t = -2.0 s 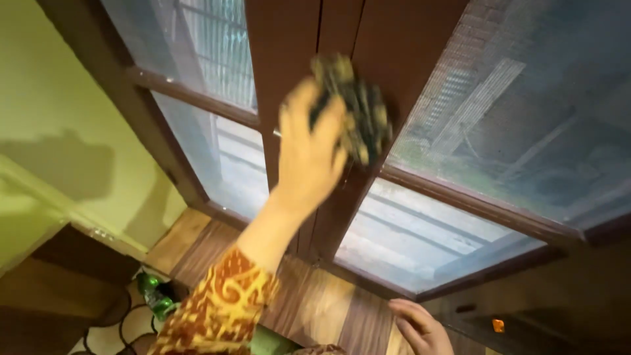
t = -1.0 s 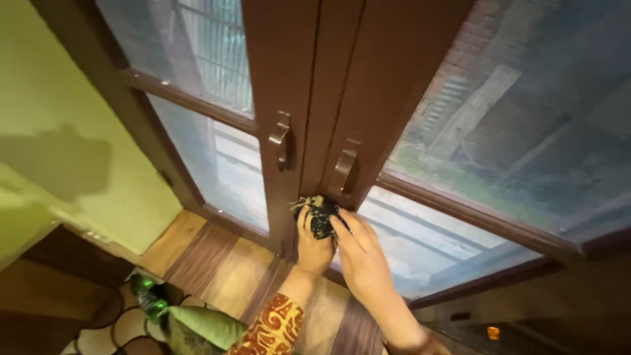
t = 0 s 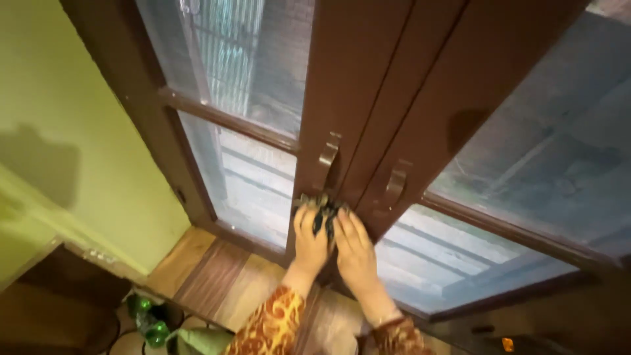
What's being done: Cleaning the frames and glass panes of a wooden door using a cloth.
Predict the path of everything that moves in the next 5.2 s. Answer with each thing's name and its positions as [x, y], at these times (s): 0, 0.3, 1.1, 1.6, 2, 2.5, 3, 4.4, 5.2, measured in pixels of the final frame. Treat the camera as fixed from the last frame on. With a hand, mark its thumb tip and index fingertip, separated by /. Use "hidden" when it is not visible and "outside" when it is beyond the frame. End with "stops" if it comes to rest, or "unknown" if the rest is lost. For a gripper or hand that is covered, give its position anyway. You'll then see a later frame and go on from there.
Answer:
dark patterned cloth: [320, 214] [328, 206] [352, 220] [357, 250] [375, 252] [346, 301] [402, 277] [446, 348] [412, 345]
left hand: [332, 225]/[327, 213] [332, 227]/[327, 209] [359, 237]/[359, 230] [355, 264]/[360, 253] [373, 265]/[380, 260] [337, 309]/[344, 306] [396, 289]/[407, 283] outside outside
right hand: [341, 236]/[334, 218] [352, 223]/[347, 209] [381, 242]/[378, 229] [378, 266]/[378, 256] [387, 272]/[398, 255] [350, 316]/[358, 303] [395, 309]/[402, 300] outside [403, 346]/[413, 343]

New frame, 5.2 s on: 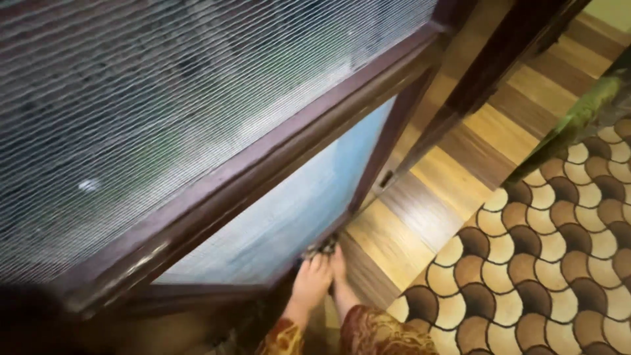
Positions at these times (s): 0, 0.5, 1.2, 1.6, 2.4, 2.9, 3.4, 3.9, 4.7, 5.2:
dark patterned cloth: [321, 248] [285, 347] [281, 265] [297, 271] [337, 221] [270, 282] [184, 244] [175, 266] hidden hidden
left hand: [324, 272]/[325, 258] [306, 354]/[308, 339] [290, 307]/[293, 292] [314, 285]/[317, 276] [341, 242]/[341, 240] [277, 308]/[282, 293] [204, 273]/[207, 258] [196, 293]/[192, 282] unknown
right hand: [326, 248]/[329, 236] [306, 328]/[307, 295] [294, 264]/[299, 235] [307, 260]/[293, 247] [351, 215]/[356, 199] [283, 272]/[281, 249] [193, 233]/[221, 186] [181, 257]/[169, 240] unknown

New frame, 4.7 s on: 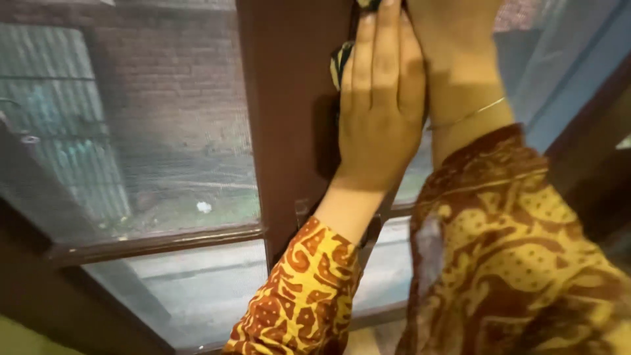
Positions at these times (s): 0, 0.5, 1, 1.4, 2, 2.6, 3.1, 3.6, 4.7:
dark patterned cloth: [345, 59] [341, 80] [346, 75] [349, 146] [268, 117] [278, 42] [264, 148] [300, 258] [290, 288]
left hand: [404, 66]/[401, 25] [353, 147]/[355, 118] [338, 138]/[350, 101] [327, 176]/[337, 153] [264, 158]/[268, 122] [257, 93]/[251, 38] [300, 198]/[293, 176] [308, 291]/[304, 271] [306, 318]/[312, 307]
right hand: [387, 35]/outside [360, 29]/outside [384, 32]/[431, 3] [378, 118]/[392, 101] [295, 78]/[304, 33] outside [266, 117]/[277, 59] [301, 272]/[306, 245] [283, 301]/[270, 281]

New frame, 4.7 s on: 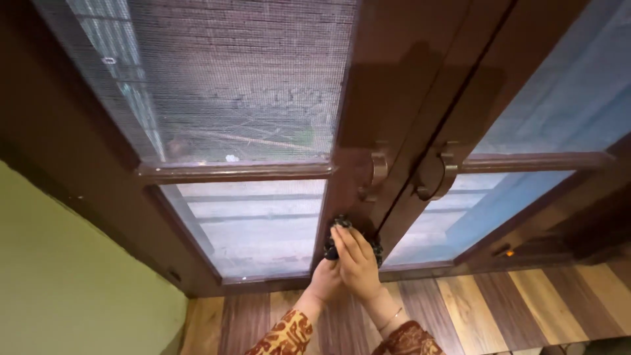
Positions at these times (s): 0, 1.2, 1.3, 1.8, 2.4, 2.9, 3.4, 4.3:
dark patterned cloth: [343, 240] [347, 221] [363, 224] [374, 236] [364, 291] [389, 274] [385, 296] [522, 220]
left hand: [351, 269]/[356, 261] [346, 263]/[350, 250] [352, 270]/[357, 259] [362, 269]/[365, 264] [351, 302]/[352, 299] [373, 284]/[382, 274] [372, 319]/[381, 307] [510, 245]/[514, 234]
right hand: [343, 251]/[334, 230] [288, 221]/[273, 193] [328, 230]/[317, 205] [394, 234]/[399, 217] [377, 299]/[377, 276] [400, 270]/[415, 257] [402, 294]/[395, 276] [523, 229]/[535, 211]

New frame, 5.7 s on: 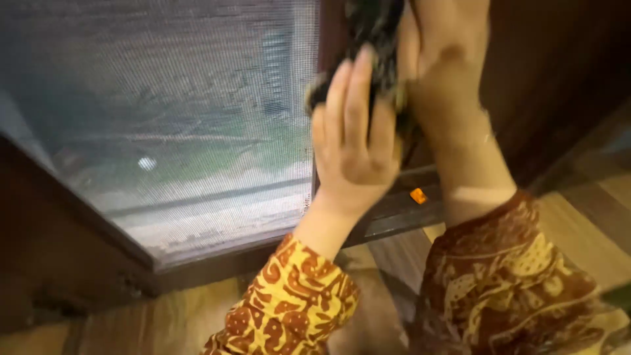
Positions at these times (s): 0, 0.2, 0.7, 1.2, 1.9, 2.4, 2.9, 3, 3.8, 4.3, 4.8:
dark patterned cloth: [373, 59] [344, 156] [321, 71] [345, 239] [422, 218] [384, 202] [446, 86] [474, 71] [447, 101] [418, 235] [424, 240]
left hand: [387, 127]/[382, 105] [391, 222]/[359, 199] [316, 106]/[313, 108] [343, 266]/[343, 255] [406, 256]/[406, 245] [386, 255]/[385, 243] [432, 177]/[426, 169] [429, 172]/[427, 153] [424, 152]/[428, 126] [409, 268]/[415, 253] [414, 263]/[421, 251]

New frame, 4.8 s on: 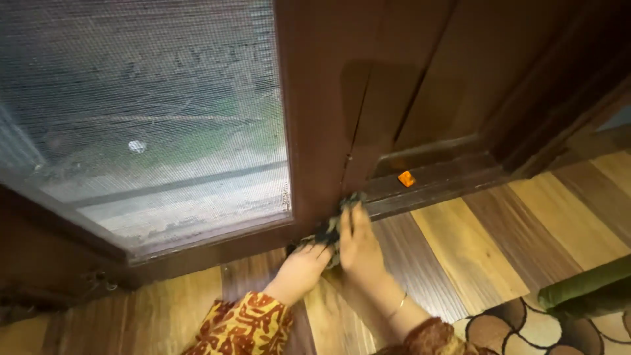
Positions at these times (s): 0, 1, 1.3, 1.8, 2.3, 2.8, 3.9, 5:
dark patterned cloth: [331, 233] [385, 234] [344, 262] [410, 227] [362, 259] [369, 207] [360, 193] [425, 177]
small orange object: [406, 178] [475, 189] [526, 167] stops
left hand: [322, 260]/[332, 245] [399, 265]/[400, 256] [356, 293]/[363, 270] [412, 257]/[416, 247] [359, 295]/[365, 270] [371, 227]/[373, 207] [368, 229]/[375, 208] [419, 192]/[425, 179]
right hand: [351, 233]/[350, 206] [407, 203]/[407, 192] [355, 226]/[340, 209] [429, 194]/[433, 178] [383, 241]/[373, 224] [395, 211]/[396, 198] [389, 178]/[392, 163] [453, 156]/[465, 137]

